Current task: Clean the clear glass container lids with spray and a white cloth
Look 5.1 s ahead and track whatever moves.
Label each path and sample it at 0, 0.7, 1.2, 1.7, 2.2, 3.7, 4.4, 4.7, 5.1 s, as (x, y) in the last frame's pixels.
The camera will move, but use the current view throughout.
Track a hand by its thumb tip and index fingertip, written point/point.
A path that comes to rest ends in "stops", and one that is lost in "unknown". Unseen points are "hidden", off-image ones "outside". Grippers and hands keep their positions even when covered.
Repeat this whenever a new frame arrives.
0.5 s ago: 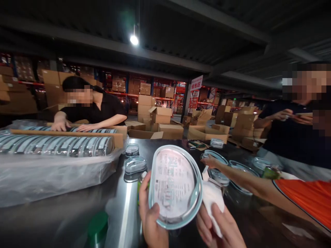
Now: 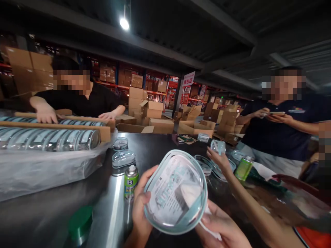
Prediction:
clear glass container with lid and paper label: (176, 192) (178, 200) (180, 206) (182, 208) (184, 196) (169, 186) (167, 186) (167, 183) (168, 186)
white cloth: (195, 203) (189, 212) (189, 220) (192, 221) (217, 214) (189, 201) (185, 204) (217, 195) (181, 200)
left hand: (149, 190)/(156, 168) (154, 191)/(164, 173) (157, 194)/(168, 175) (159, 195)/(171, 178) (161, 197)/(165, 173) (154, 198)/(155, 172) (152, 199)/(154, 173) (149, 194)/(151, 170) (152, 196)/(155, 172)
right hand: (201, 213)/(193, 218) (206, 236)/(205, 245) outside outside (215, 205)/(217, 212) (186, 219)/(179, 207) (195, 210)/(183, 204) (213, 209)/(206, 203) (190, 208)/(178, 200)

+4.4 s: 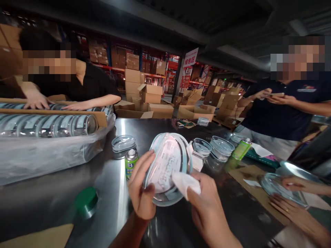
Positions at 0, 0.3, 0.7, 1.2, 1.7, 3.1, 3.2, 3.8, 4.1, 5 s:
clear glass container with lid and paper label: (169, 169) (168, 166) (169, 169) (169, 168) (168, 168) (162, 164) (163, 165) (160, 167) (160, 166) (164, 163)
white cloth: (186, 184) (219, 175) (182, 181) (191, 170) (178, 185) (202, 178) (196, 174) (183, 183) (182, 184) (202, 166)
left hand: (153, 182)/(154, 156) (149, 177)/(151, 154) (152, 179)/(155, 156) (152, 178)/(154, 155) (149, 177)/(151, 155) (140, 173)/(139, 151) (142, 174)/(141, 152) (139, 176)/(141, 155) (140, 175)/(143, 155) (141, 172)/(141, 150)
right hand: (196, 189)/(184, 185) (214, 187)/(207, 182) (191, 188)/(179, 181) (194, 184)/(181, 176) (189, 184)/(175, 182) (204, 186)/(191, 179) (203, 184)/(187, 179) (196, 187)/(180, 186) (195, 190)/(181, 194) (198, 167)/(194, 161)

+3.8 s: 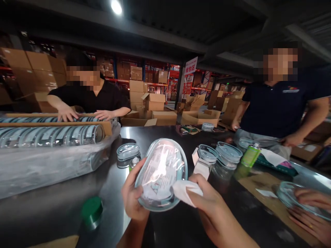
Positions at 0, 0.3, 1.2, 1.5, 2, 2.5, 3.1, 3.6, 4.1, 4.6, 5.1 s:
clear glass container with lid and paper label: (162, 174) (162, 174) (166, 170) (170, 169) (174, 164) (185, 157) (182, 160) (173, 164) (174, 173) (189, 178) (194, 187)
white cloth: (186, 192) (185, 193) (204, 173) (204, 172) (206, 174) (218, 181) (211, 187) (203, 190) (191, 197) (198, 200) (191, 209)
left hand: (142, 184)/(144, 162) (143, 183)/(145, 163) (144, 179)/(144, 158) (149, 175)/(151, 155) (158, 167)/(159, 162) (182, 184)/(158, 152) (179, 179)/(153, 155) (164, 173)/(145, 159) (171, 191)/(141, 165) (173, 180)/(146, 166) (174, 180)/(170, 170)
right hand: (199, 196)/(183, 195) (198, 199)/(184, 203) (200, 175)/(196, 168) (200, 172)/(197, 162) (202, 175)/(200, 166) (217, 178)/(219, 167) (206, 183)/(212, 170) (199, 187)/(199, 177) (191, 198)/(185, 209) (202, 210)/(202, 232) (197, 228)/(189, 216)

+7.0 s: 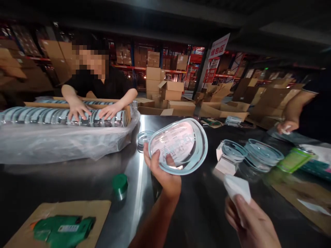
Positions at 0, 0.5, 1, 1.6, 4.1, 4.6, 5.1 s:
clear glass container with lid and paper label: (178, 146) (186, 149) (191, 154) (190, 155) (185, 153) (185, 153) (188, 155)
white cloth: (237, 189) (240, 194) (231, 188) (221, 182) (204, 206) (224, 200) (243, 194)
left hand: (169, 155)/(158, 151) (176, 157)/(165, 151) (180, 161)/(172, 156) (185, 162)/(178, 163) (178, 159)/(165, 157) (177, 158)/(164, 155) (176, 158)/(170, 157)
right hand: (234, 196)/(235, 211) (231, 195)/(222, 190) unknown

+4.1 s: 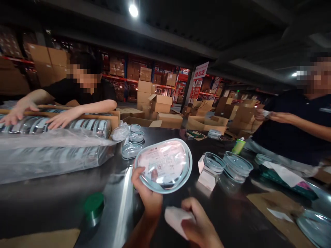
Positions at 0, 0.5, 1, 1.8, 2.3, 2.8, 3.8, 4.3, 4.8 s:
clear glass container with lid and paper label: (163, 165) (164, 166) (166, 168) (179, 171) (193, 182) (197, 188) (190, 183) (192, 186) (181, 174)
white cloth: (178, 220) (197, 212) (214, 204) (204, 203) (215, 208) (213, 212) (210, 205) (208, 212) (255, 214)
left hand: (157, 171)/(144, 170) (156, 171)/(143, 168) (155, 171)/(148, 169) (176, 180)/(157, 172) (182, 188)/(169, 179) (181, 186)/(171, 178) (179, 186)/(168, 182) (179, 185)/(166, 177) (172, 172)/(160, 164)

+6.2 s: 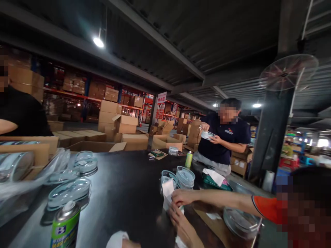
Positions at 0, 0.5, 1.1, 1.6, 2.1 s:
white cloth: (117, 240) outside outside outside (161, 240)
right hand: (173, 209)/(170, 203) (178, 213)/(168, 204) (166, 224)/(157, 226) outside (145, 246)/(152, 233)

